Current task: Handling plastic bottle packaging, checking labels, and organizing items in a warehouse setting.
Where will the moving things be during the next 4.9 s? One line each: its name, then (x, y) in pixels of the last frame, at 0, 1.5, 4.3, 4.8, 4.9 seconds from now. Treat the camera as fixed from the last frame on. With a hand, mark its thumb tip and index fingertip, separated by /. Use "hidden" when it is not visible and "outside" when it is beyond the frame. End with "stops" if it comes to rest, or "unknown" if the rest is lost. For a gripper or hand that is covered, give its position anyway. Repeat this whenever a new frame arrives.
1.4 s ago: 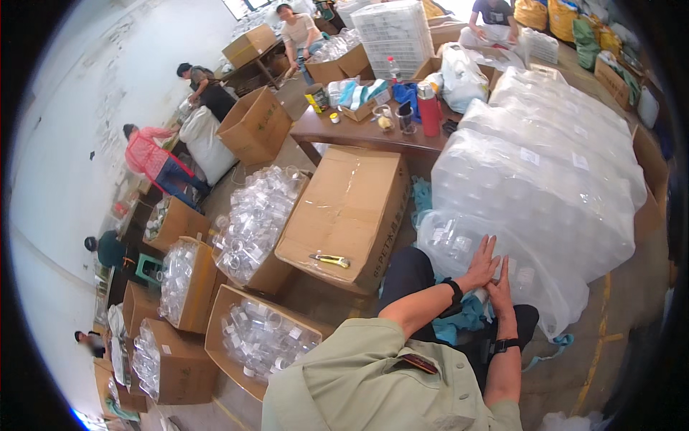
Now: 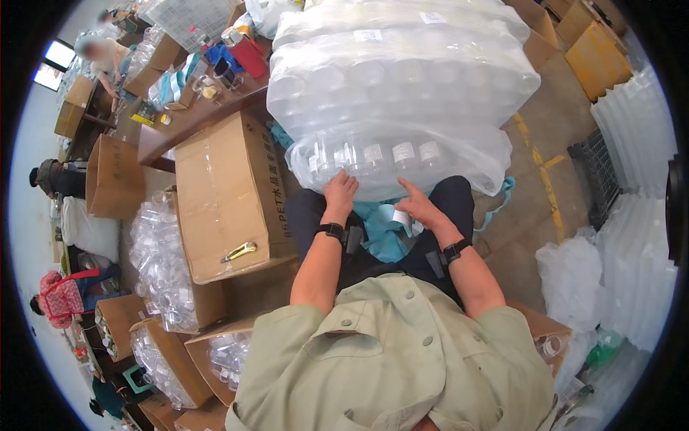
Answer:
white label strip with blue backing: (399, 217) (405, 222) (387, 223) (425, 186) (427, 184)
left hand: (340, 170)/(345, 172) (346, 165)/(335, 161) (263, 271)/(253, 261) (387, 177)/(383, 175) (386, 174)/(381, 173)
right hand: (396, 207)/(398, 181) (403, 212)/(403, 189) (383, 216)/(378, 198) (431, 170)/(432, 169) (433, 168)/(433, 171)

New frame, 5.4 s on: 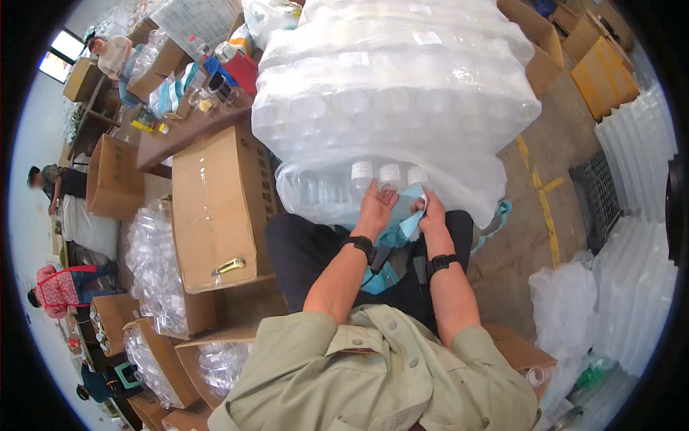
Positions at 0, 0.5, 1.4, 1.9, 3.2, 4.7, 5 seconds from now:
white label strip with blue backing: (415, 207) (401, 222) (361, 229) (342, 232) (364, 242) (361, 255) (374, 254)
bunch of three clear labeled bottles: (389, 178) (378, 185) (335, 194) (310, 193) (249, 400) hidden hidden
left hand: (374, 180)/(377, 178) (382, 213)/(371, 191) (344, 223)/(324, 202) (326, 221)/(315, 201) (265, 403)/(255, 410) (332, 247)/(329, 224) (361, 261)/(358, 242)
right hand: (424, 185)/(423, 191) (409, 203)/(407, 202) (357, 213)/(356, 208) (336, 217)/(333, 210) (347, 235)/(348, 233) (375, 256)/(365, 231) (371, 254)/(361, 228)

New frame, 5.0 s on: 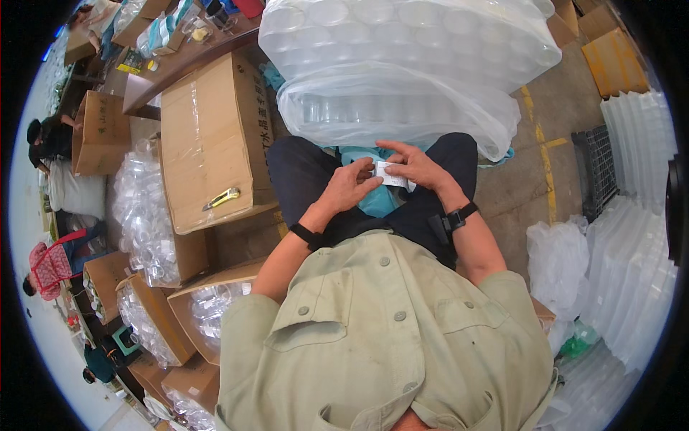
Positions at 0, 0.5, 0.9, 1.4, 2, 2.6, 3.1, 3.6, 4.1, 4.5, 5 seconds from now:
white label strip with blue backing: (391, 173) (392, 177) (392, 174) (394, 157) (402, 161) (400, 159) (404, 158) (399, 158) (396, 164) stops
clear plastic bottle: (310, 111) (310, 111) (310, 111) (310, 111) (310, 111) (310, 111) (306, 108) (302, 109) (321, 115) (337, 119) (337, 119)
white sticker label: hidden hidden (386, 173) (354, 151) (298, 88) hidden hidden hidden (335, 107) stops
left hand: (377, 179)/(373, 160) (380, 173)/(383, 164) (381, 170)/(380, 159) (341, 150)/(339, 133) (300, 106)/(307, 86) (309, 109)/(306, 84) (329, 110)/(308, 89) (312, 116)/(300, 91) (309, 118)/(313, 110) (309, 121)/(302, 107) (314, 124)/(303, 114)
right hand: (388, 173)/(377, 146) (388, 171)/(376, 145) (389, 170)/(377, 143) (408, 156)/(399, 130) (409, 156)/(400, 132) (405, 154)/(394, 130) (408, 153)/(395, 128) (402, 153)/(390, 129) (398, 159)/(388, 136) stops

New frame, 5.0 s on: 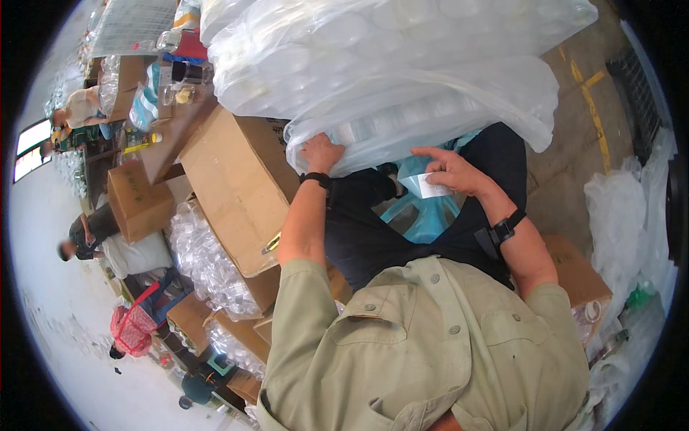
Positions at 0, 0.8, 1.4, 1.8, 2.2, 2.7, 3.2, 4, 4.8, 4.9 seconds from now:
white label strip with blue backing: (430, 185) (429, 185) (432, 189) (409, 188) (425, 190) (434, 198) (424, 183) (436, 187) stops
clear plastic bottle: (360, 131) (347, 122) (343, 133) stops
white sticker label: hidden hidden hidden hidden hidden (426, 195) (380, 182) (307, 124) hidden hidden
left hand: (337, 147)/(322, 138) (364, 133)/(321, 106) (415, 183)/(401, 151) (388, 185)/(382, 160) (411, 193)/(404, 176) (424, 194)/(427, 183) (372, 186)/(371, 166) (328, 126)/(314, 111) (366, 130)/(327, 114) (361, 134)/(321, 121)

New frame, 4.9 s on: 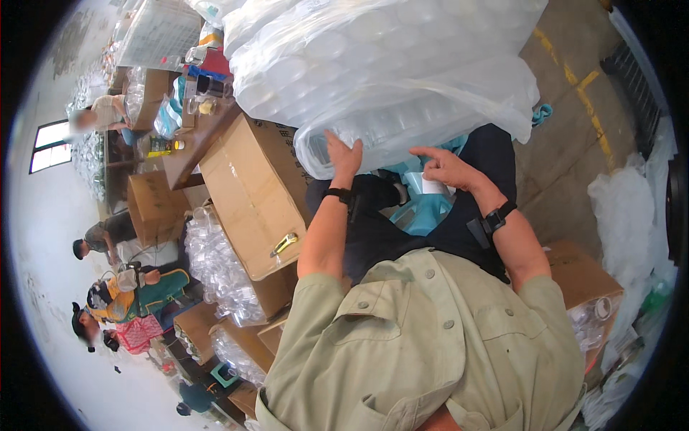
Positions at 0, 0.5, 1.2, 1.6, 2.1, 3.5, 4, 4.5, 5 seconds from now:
white label strip with blue backing: (428, 183) (424, 183) (408, 179) (429, 188) (421, 182) (424, 188) (423, 189) (424, 189) (421, 176)
white sticker label: hidden hidden hidden hidden (417, 188) (346, 122) (353, 122) (361, 123) (369, 123)
left hand: (360, 141)/(324, 130) (366, 155)/(350, 135) (377, 174)/(370, 154) (427, 188)/(422, 175) (410, 182)/(414, 169) (344, 136)/(336, 114) (363, 125)/(347, 106) (371, 124)/(350, 107) (401, 157)/(396, 142)

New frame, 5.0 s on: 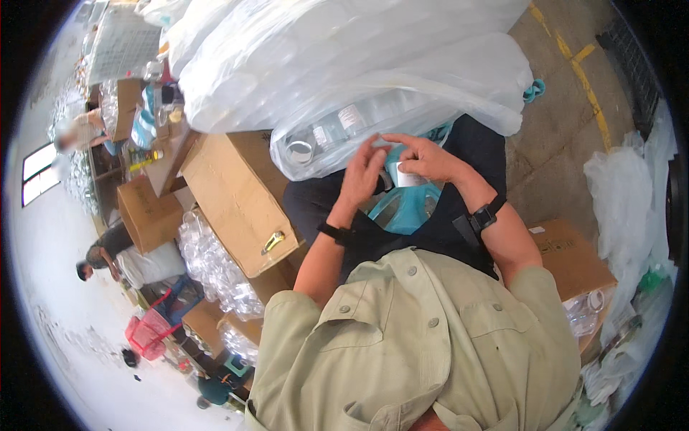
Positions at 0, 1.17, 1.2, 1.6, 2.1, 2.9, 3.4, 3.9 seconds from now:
white label strip with blue backing: (406, 175) (407, 187) (408, 187) (407, 169) (420, 169) (420, 172) (416, 171) (415, 168)
white sticker label: hidden hidden hidden (372, 167) (358, 111) (377, 110) stops
left hand: (384, 154)/(378, 136) (402, 181)/(398, 165) (401, 180)/(399, 165) (366, 165)/(367, 150) (349, 111)/(347, 92) (372, 112)/(363, 99) (377, 105)/(359, 92) (378, 151)/(362, 137)
right hand: (404, 170)/(383, 141) (402, 177)/(384, 150) (403, 177)/(385, 150) (419, 161)/(404, 135) (424, 159)/(413, 134) (424, 161)/(410, 135) stops

